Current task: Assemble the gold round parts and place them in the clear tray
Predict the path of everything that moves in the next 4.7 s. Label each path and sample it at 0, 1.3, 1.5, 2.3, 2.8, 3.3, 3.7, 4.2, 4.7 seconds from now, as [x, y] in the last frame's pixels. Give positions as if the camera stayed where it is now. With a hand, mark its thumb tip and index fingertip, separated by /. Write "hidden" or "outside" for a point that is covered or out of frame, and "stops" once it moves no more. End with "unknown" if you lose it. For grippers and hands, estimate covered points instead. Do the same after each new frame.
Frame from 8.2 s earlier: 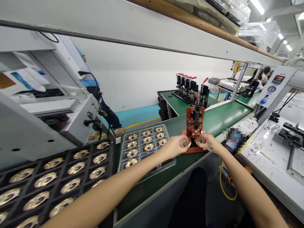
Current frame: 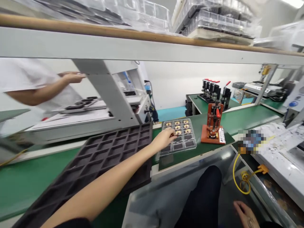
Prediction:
gold round case: [173, 134] hidden hidden outside outside outside stops
gold round case: hidden hidden hidden outside outside [301, 195] outside [290, 225] [287, 221]
left hand: [177, 138]/[174, 138] outside outside outside outside [301, 202]/outside outside unknown
right hand: [234, 200]/[233, 207] outside unknown

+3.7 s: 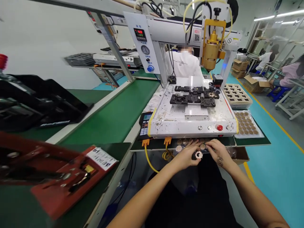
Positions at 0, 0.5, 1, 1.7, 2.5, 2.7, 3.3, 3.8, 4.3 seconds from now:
gold round case: [199, 155] [198, 154] [197, 154] [198, 156] [192, 161] [192, 162] [194, 161] [188, 159] [179, 164]
small bronze disc cover: [203, 147] hidden hidden [210, 154] [191, 160] [191, 161] [193, 159] [186, 158] [176, 164]
right hand: [208, 146]/[206, 146] [203, 147]/[201, 146] [208, 166]/[205, 165] [210, 154]/[212, 157] [196, 160]/[198, 164] [196, 160]/[198, 165] [196, 162]/[198, 159] [190, 158]/[192, 160] [184, 171]/[177, 156]

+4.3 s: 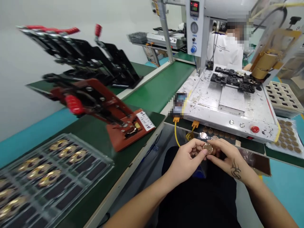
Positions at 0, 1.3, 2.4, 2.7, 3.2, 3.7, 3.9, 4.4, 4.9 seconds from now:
gold round case: [130, 131] [127, 129] hidden hidden outside outside hidden hidden hidden
gold round case: [252, 83] [252, 83] [252, 83] [252, 83] [252, 83] [252, 83] [252, 83] [252, 83] [243, 82]
gold round case: [208, 149] [137, 122] [131, 131] stops
gold round case: hidden hidden hidden hidden [60, 165] [134, 143] [179, 135] [271, 117] outside
small bronze disc cover: [208, 148] [129, 123] [115, 138] [115, 138] [115, 138] hidden hidden hidden hidden
red toggle press lever: [75, 105] [75, 105] [35, 104] [20, 104] [78, 103] stops
left hand: [209, 150]/[209, 149] [129, 135]/[130, 132] unknown
right hand: [210, 157]/[207, 141] [138, 127]/[138, 123] unknown

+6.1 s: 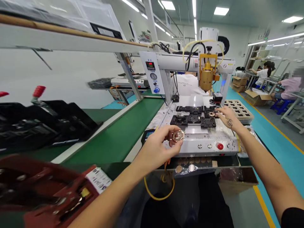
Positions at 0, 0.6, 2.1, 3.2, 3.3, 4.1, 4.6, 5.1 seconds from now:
gold round case: [178, 136] [187, 176] [184, 185] [183, 191] [184, 191] [180, 186] [176, 190] [143, 191]
gold round case: [213, 113] [205, 110] [205, 110] [205, 110] [205, 110] [205, 110] [205, 110] hidden
small bronze disc cover: hidden hidden [199, 182] [184, 191] [185, 191] [181, 186] [177, 189] [143, 191]
left hand: [178, 142]/[178, 134] [188, 184]/[190, 175] [182, 183]/[188, 175] [181, 192]/[189, 179] [182, 193]/[189, 179] [181, 191]/[184, 188] [176, 192]/[179, 193] outside
right hand: [217, 116]/[216, 117] [194, 170]/[193, 169] [201, 178]/[204, 183] [189, 188]/[192, 193] [189, 188]/[193, 193] [183, 186]/[184, 184] [179, 195]/[179, 183] [151, 195]/[145, 183]

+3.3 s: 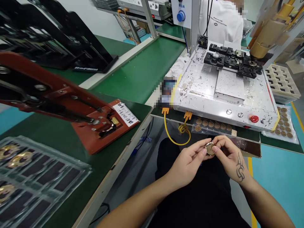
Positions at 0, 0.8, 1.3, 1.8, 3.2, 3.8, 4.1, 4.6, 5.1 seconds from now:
gold round case: [210, 148] [207, 143] [203, 145] [173, 137] hidden [91, 131] stops
gold round case: [107, 130] [107, 130] [107, 130] [107, 130] outside outside outside [61, 180] [85, 181]
small bronze disc cover: hidden hidden hidden hidden outside outside outside [54, 184] [79, 185]
small bronze disc cover: [210, 148] [207, 143] [203, 145] [173, 137] hidden [91, 130] stops
left hand: [209, 150]/[213, 139] [208, 148]/[207, 145] [203, 147]/[203, 148] unknown
right hand: [214, 147]/[215, 152] [209, 143]/[207, 141] [203, 149]/[203, 139] [179, 142]/[173, 129] unknown

